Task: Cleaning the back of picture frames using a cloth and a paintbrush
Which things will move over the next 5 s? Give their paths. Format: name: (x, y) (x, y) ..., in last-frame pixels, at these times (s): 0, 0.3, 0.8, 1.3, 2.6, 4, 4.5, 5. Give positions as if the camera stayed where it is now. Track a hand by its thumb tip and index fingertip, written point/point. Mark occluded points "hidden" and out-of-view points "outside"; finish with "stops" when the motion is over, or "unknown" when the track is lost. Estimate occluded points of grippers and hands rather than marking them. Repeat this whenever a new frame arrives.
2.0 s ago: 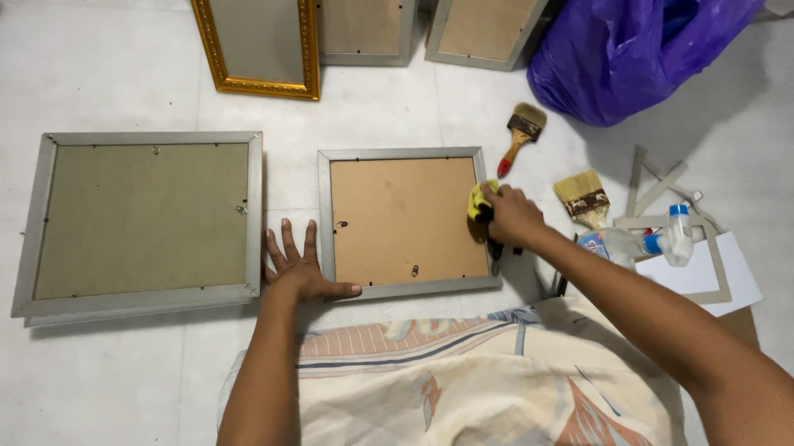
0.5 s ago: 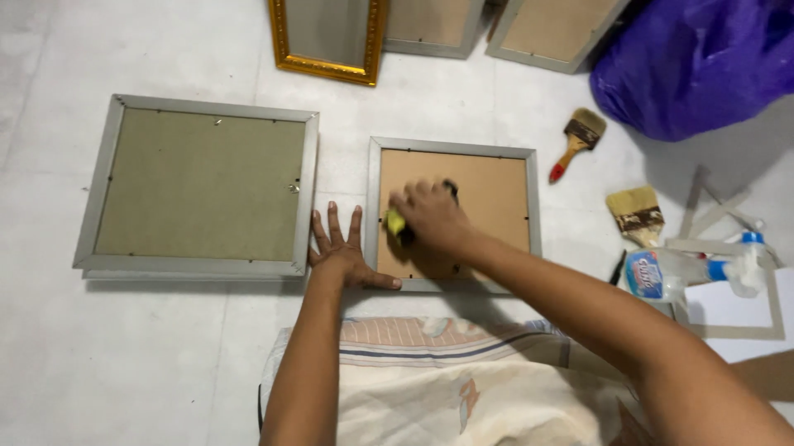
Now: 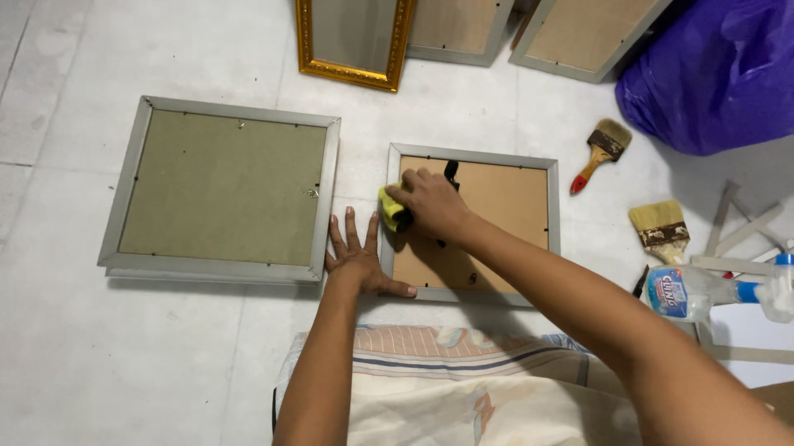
black and gold picture frame with grey back: (471, 224) (471, 224) (471, 224) (471, 224) (468, 227) (481, 217) (526, 185) (496, 205)
yellow cloth with black trim: (397, 208) (471, 190) (668, 226) stops
paintbrush with red-tipped handle: (599, 154) (599, 154) (599, 154) (602, 151) (577, 265) (600, 257) (666, 251) (630, 251)
left hand: (414, 294)/(372, 213) (413, 294)/(373, 212) (411, 295)/(371, 215) (411, 293)/(370, 211) (410, 213)/(380, 205) (388, 190)/(386, 195) (370, 185)/(392, 172) (398, 205)/(369, 175)
right hand: (400, 206)/(392, 192) (470, 207)/(466, 158) (581, 221)/(610, 198) (568, 182)/(588, 182) (554, 242)/(553, 230) (581, 221)/(579, 224) (695, 177)/(658, 187) (605, 232)/(603, 210)

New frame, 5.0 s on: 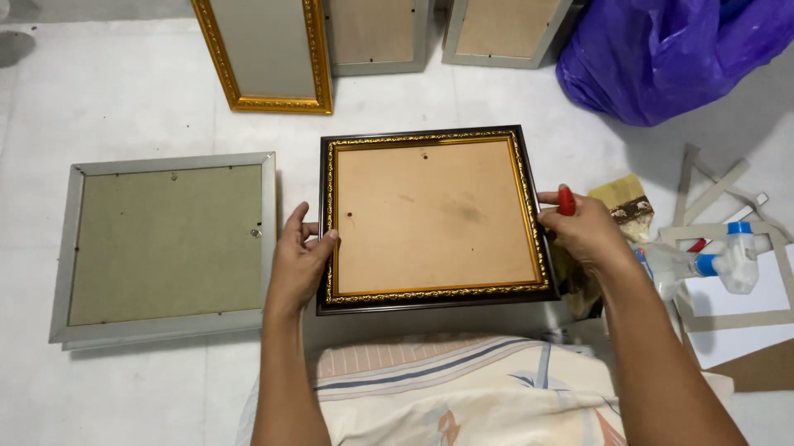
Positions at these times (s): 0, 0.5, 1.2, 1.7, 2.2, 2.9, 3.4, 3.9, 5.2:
black and gold picture frame with grey back: (433, 216) (431, 224) (426, 230) stops
paintbrush with red-tipped handle: (569, 242) (540, 247) (529, 248) (527, 252) (404, 272) (483, 244) (497, 220) (457, 258) (488, 247)
left hand: (331, 236)/(301, 208) (348, 233)/(330, 224) (354, 228)/(334, 233) (350, 241)/(333, 237) (354, 249)/(325, 230) (353, 251)/(326, 232) (352, 249)/(325, 230) (426, 279)/(418, 233) (405, 271)/(389, 236)
right hand: (545, 225)/(543, 201) (511, 234)/(515, 217) (506, 240)/(505, 229) (503, 236)/(501, 228) (413, 279)/(400, 264) (488, 233)/(491, 247) (505, 217)/(497, 209) (462, 261)/(455, 252) (502, 234)/(499, 231)

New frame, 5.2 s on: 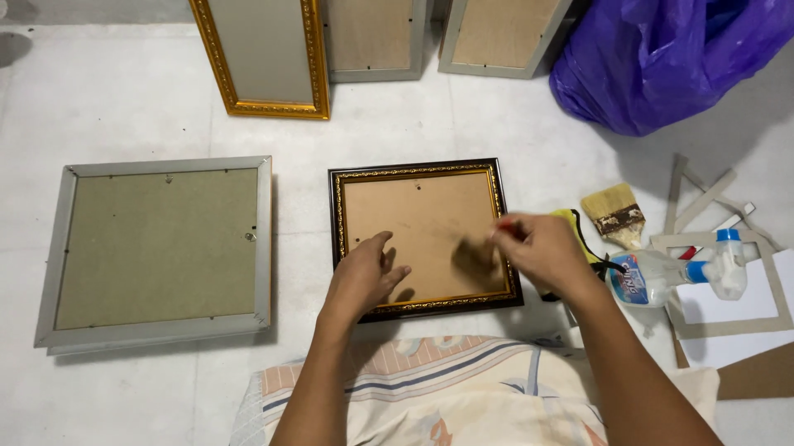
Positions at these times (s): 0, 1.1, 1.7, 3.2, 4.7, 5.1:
paintbrush with red-tipped handle: (485, 249) (410, 268) (410, 267) (485, 253) (512, 218) (482, 300)
left hand: (403, 271)/(387, 237) (405, 298)/(398, 291) (403, 280)/(400, 269) (338, 268)/(328, 234) (353, 258)/(333, 239) (342, 239)/(319, 231)
right hand: (498, 236)/(495, 233) (452, 309)/(465, 285) (455, 284)/(457, 250) (505, 247)/(503, 248) (527, 225)/(526, 217) (490, 294)/(496, 288)

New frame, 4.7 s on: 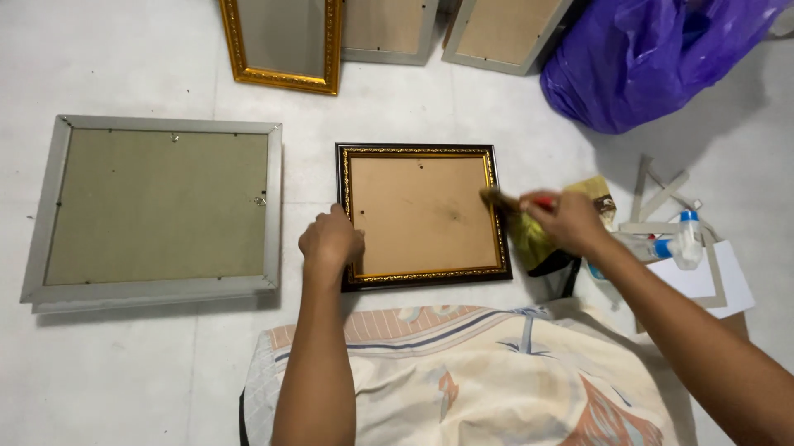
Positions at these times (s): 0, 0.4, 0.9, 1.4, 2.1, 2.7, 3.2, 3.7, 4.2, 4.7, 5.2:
yellow cloth with black trim: (537, 242) (537, 242) (537, 242) (537, 242) (537, 242) (573, 217) (481, 220) (459, 230) (455, 229) (468, 207) (497, 155)
paintbrush with red-tipped handle: (514, 202) (491, 271) (359, 187) (500, 153) (535, 197) stops
left hand: (358, 235)/(337, 216) (352, 213)/(327, 205) (336, 212)/(324, 207) (343, 218)/(326, 205) (356, 222)/(332, 208) (383, 219)/(361, 193) (440, 217)/(434, 203) (370, 219)/(345, 196) (348, 236)/(337, 222) stops
right hand: (524, 211)/(521, 205) (492, 271)/(495, 267) (358, 180)/(366, 185) (515, 142)/(511, 145) (539, 241)/(544, 191) (579, 217)/(581, 211) (496, 204)/(494, 203) (457, 244)/(460, 223) (429, 272)/(431, 243) (483, 224)/(474, 209) (498, 172)/(496, 156)

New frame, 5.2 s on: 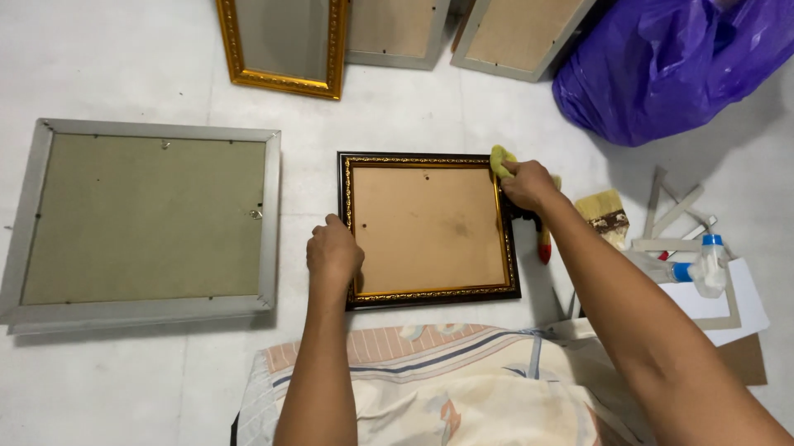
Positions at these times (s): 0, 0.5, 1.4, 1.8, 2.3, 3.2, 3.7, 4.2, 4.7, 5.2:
black and gold picture frame with grey back: (428, 228) (427, 228) (428, 225) (431, 230) (425, 224) (432, 231) (432, 231) (437, 228) (473, 206) (453, 187)
yellow cloth with black trim: (504, 166) (518, 261) (422, 302) (379, 288) (362, 183) (520, 173) (565, 217) stops
left hand: (347, 253)/(335, 233) (347, 250)/(335, 231) (344, 244)/(344, 240) (343, 243)/(345, 239) (327, 229)/(321, 226) (349, 249)/(330, 237) (361, 247)/(335, 233) (364, 214)/(359, 222) (361, 206)/(334, 176) (336, 210)/(339, 217)
right hand: (504, 184)/(503, 166) (525, 290)/(539, 250) (420, 334)/(410, 309) (353, 327)/(354, 311) (360, 201)/(362, 195) (525, 184)/(526, 183) (503, 245)/(516, 217) (504, 240)/(525, 232) (569, 200)/(584, 163) (564, 193)/(557, 211)

